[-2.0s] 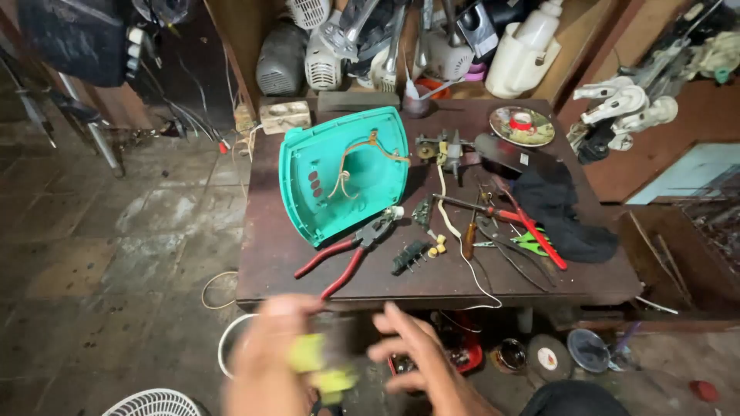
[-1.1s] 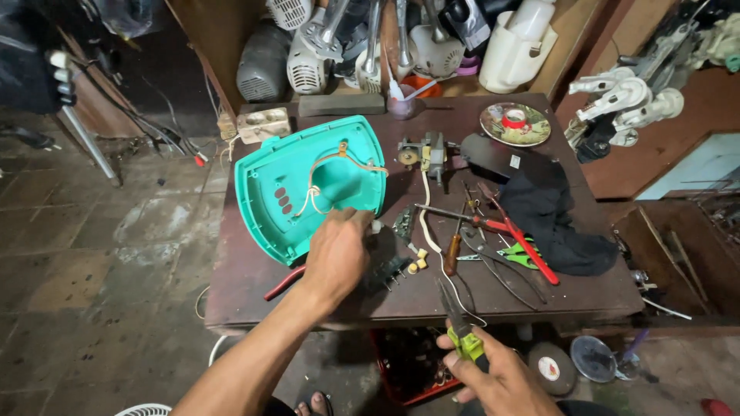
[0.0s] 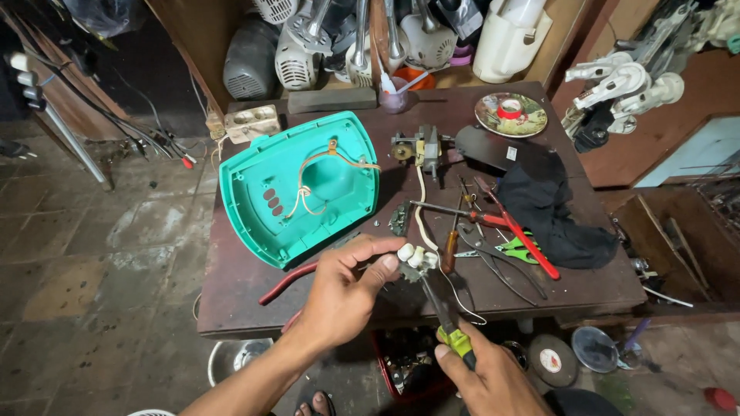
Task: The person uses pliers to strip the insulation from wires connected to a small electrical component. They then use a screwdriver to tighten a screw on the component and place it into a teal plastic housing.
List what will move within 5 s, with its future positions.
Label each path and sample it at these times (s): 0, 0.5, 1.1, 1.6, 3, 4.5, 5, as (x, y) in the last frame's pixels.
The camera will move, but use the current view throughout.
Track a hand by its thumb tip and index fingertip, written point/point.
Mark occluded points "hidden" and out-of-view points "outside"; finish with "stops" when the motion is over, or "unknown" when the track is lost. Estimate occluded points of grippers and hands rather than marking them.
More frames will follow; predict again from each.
green-handled needle-nose pliers: (452, 333) (450, 341) (452, 338) (453, 337) (403, 316) (393, 289) (394, 290)
switch assembly with white push buttons: (415, 261) (401, 262) (405, 268) (412, 272) (383, 240) (417, 228) (415, 229)
dark metal cutting pliers: (490, 252) (490, 252) (490, 252) (490, 252) (490, 252) (453, 230) (451, 242)
left hand: (395, 258)/(408, 245) (381, 255)/(401, 246) (385, 261)/(406, 253) (394, 268)/(415, 258) (415, 286)/(426, 306) (404, 320)/(410, 295) (405, 328)/(411, 302)
right hand: (439, 341)/(442, 325) (439, 350)/(439, 317) (439, 342)/(454, 313) (442, 343)/(456, 312) (398, 388)/(438, 272) (473, 254)/(465, 199) (458, 259)/(462, 232)

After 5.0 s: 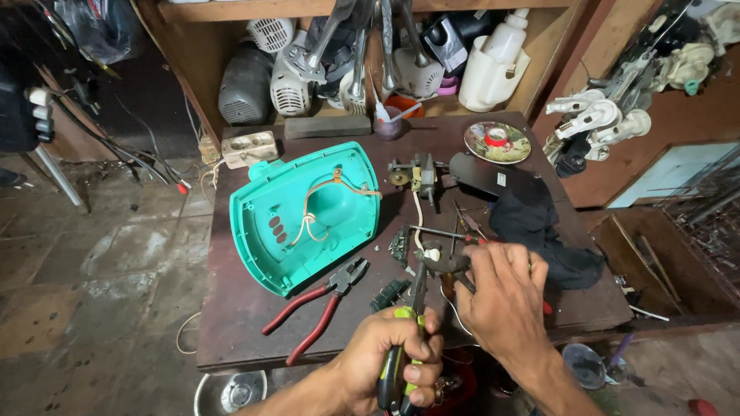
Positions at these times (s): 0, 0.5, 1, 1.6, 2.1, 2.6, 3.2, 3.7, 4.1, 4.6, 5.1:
green-handled needle-nose pliers: (410, 318) (417, 328) (420, 344) (420, 326) (420, 298) (419, 313) (419, 312) (414, 303) (414, 311) (415, 312) (417, 306)
switch assembly with white push buttons: (428, 258) (429, 259) (434, 274) (434, 267) (424, 269) (428, 276) (426, 270) (417, 260) (427, 263) (445, 260) (434, 268)
dark metal cutting pliers: (456, 268) (452, 272) (458, 284) (456, 288) (450, 295) (461, 305) (456, 301) (449, 292) (454, 293) (473, 292) (460, 297)
left hand: (423, 357)/(427, 330) (440, 378)/(432, 345) (441, 392)/(438, 366) (444, 333)/(445, 319) (418, 330)/(415, 325) (425, 326)/(410, 324) (425, 327)/(411, 323) (419, 318)/(404, 315) (422, 327)/(432, 313) (421, 335)/(442, 305) (423, 330)/(416, 290)
right hand: (465, 285)/(468, 258) (468, 269)/(462, 263) (462, 296)/(452, 284) (457, 300)/(459, 298) (445, 321)/(442, 313) (437, 343)/(446, 336) (435, 324)/(449, 329) (428, 314)/(430, 304) (440, 320)/(445, 313) (444, 323)/(455, 314) (435, 330)/(443, 321)

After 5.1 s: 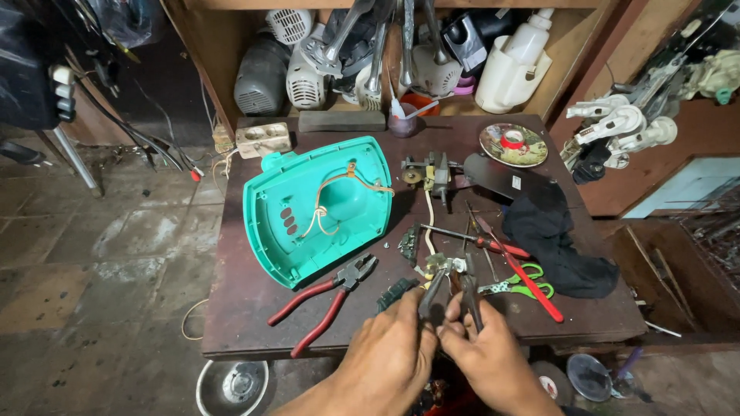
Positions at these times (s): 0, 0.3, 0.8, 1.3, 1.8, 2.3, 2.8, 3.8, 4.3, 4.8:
green-handled needle-nose pliers: (427, 303) (426, 302) (432, 306) (430, 303) (428, 298) (425, 308) (425, 319) (419, 279) (414, 290) (395, 273)
switch assembly with white push buttons: (445, 266) (443, 268) (440, 272) (435, 273) (432, 274) (436, 275) (442, 279) (426, 242) (425, 253) (402, 231)
dark metal cutting pliers: (471, 297) (466, 303) (463, 305) (461, 309) (455, 310) (453, 309) (458, 314) (446, 274) (449, 286) (461, 273)
left hand: (432, 328)/(426, 287) (413, 328)/(402, 280) (428, 334)/(412, 285) (417, 330)/(406, 284) (424, 318)/(413, 317) (438, 318)/(436, 333) (431, 348)/(418, 354) (416, 309)/(425, 318) (421, 327)/(415, 326) (389, 303)/(391, 307)
right hand: (442, 329)/(451, 321) (434, 339)/(444, 326) (442, 342)/(444, 330) (433, 344)/(435, 329) (434, 343)/(432, 331) (428, 328)/(438, 299) (424, 351)/(443, 341) (436, 295)/(442, 288) (427, 315)/(437, 318) (459, 302)/(465, 290)

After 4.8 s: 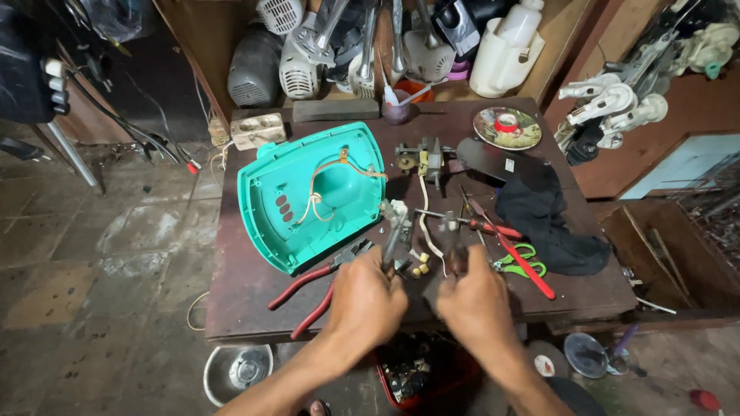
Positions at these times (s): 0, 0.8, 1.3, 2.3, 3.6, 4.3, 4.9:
green-handled needle-nose pliers: (390, 254) (380, 262) (373, 265) (383, 306) (399, 296) (394, 293) (403, 290)
switch assembly with white push buttons: (395, 214) (390, 223) (383, 224) (414, 259) (417, 261) (410, 264) (419, 260)
dark metal cutting pliers: (454, 254) (485, 256) (493, 240) (442, 269) (442, 273) (440, 280) (447, 281)
left hand: (385, 283)/(386, 287) (395, 290)/(383, 283) (392, 294)/(373, 283) (410, 330)/(406, 315) (403, 332)/(418, 314) (396, 322)/(394, 320) (400, 320)/(401, 310)
right hand: (454, 282)/(459, 271) (486, 273)/(502, 229) (489, 259)/(490, 248) (417, 273)/(419, 259) (424, 275)/(430, 262) (416, 283)/(424, 265) (419, 290)/(432, 273)

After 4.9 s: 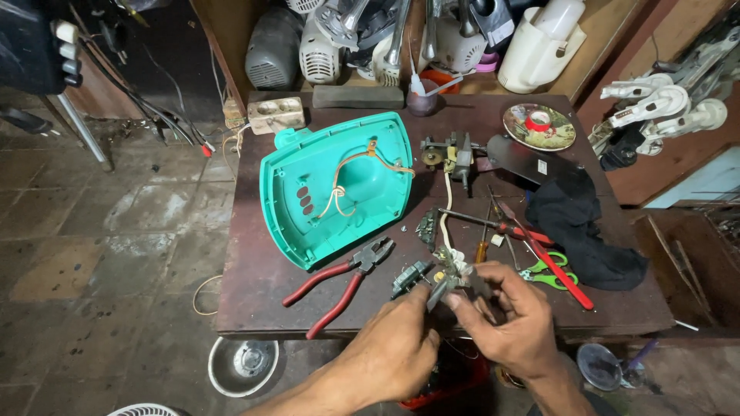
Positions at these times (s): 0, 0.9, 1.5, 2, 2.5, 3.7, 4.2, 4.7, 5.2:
green-handled needle-nose pliers: (435, 298) (408, 284) (430, 311) (443, 306) (392, 271) (399, 265) (408, 284) (422, 301) (442, 313)
switch assembly with white push buttons: (453, 267) (456, 277) (468, 320) (477, 325) (431, 276) (433, 251) (447, 275) (485, 257) (478, 273)
dark metal cutting pliers: (483, 291) (506, 289) (512, 309) (493, 308) (468, 248) (494, 241) (488, 272) (535, 251) (528, 288)
left hand: (432, 331)/(431, 319) (452, 283)/(449, 272) (465, 323)/(458, 325) (473, 326)/(464, 322) (423, 263)/(422, 261) (435, 262)/(431, 243) (446, 282)/(452, 282) (436, 340)/(457, 300) (436, 358)/(455, 319)
right hand: (452, 299)/(467, 282) (465, 297)/(487, 262) (480, 309)/(472, 306) (499, 317)/(478, 319) (454, 253)/(444, 235) (443, 269)/(460, 254) (457, 286)/(441, 255) (481, 274)/(499, 259) (485, 280)/(491, 272)

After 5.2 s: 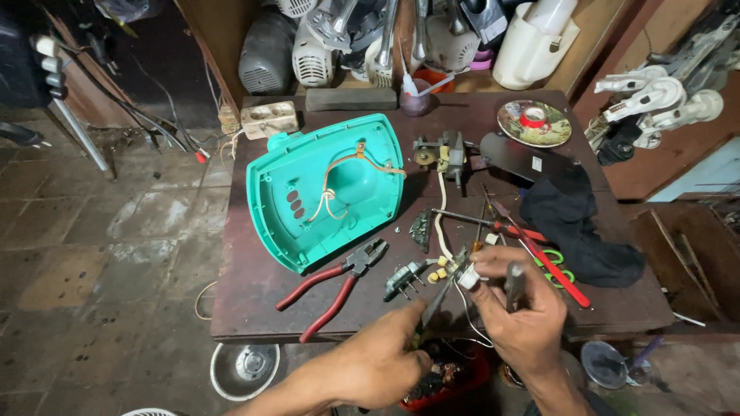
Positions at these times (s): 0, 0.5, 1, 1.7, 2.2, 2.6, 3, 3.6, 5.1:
green-handled needle-nose pliers: (430, 314) (431, 312) (408, 303) (420, 276) (435, 297) (432, 299) (429, 289) (439, 294) (432, 333)
switch assembly with white push buttons: (465, 273) (453, 277) (433, 250) (435, 234) (452, 247) (452, 242) (449, 239) (461, 258) (474, 311)
dark metal cutting pliers: (515, 287) (490, 306) (486, 279) (453, 286) (465, 292) (467, 290) (469, 287) (487, 290) (489, 252)
left hand: (423, 359)/(444, 320) (428, 350)/(425, 343) (457, 330)/(417, 329) (425, 308)/(418, 306) (443, 327)/(447, 317) (449, 326)/(438, 324) (441, 318)/(439, 317) (432, 338)/(442, 331) (417, 368)/(416, 365)
right hand: (472, 280)/(478, 272) (467, 288)/(464, 281) (468, 292)/(462, 260) (449, 306)/(441, 299) (460, 304)/(462, 295) (459, 298)/(462, 303) (455, 311)/(448, 297) (475, 304)/(459, 283) (502, 275)/(468, 287)

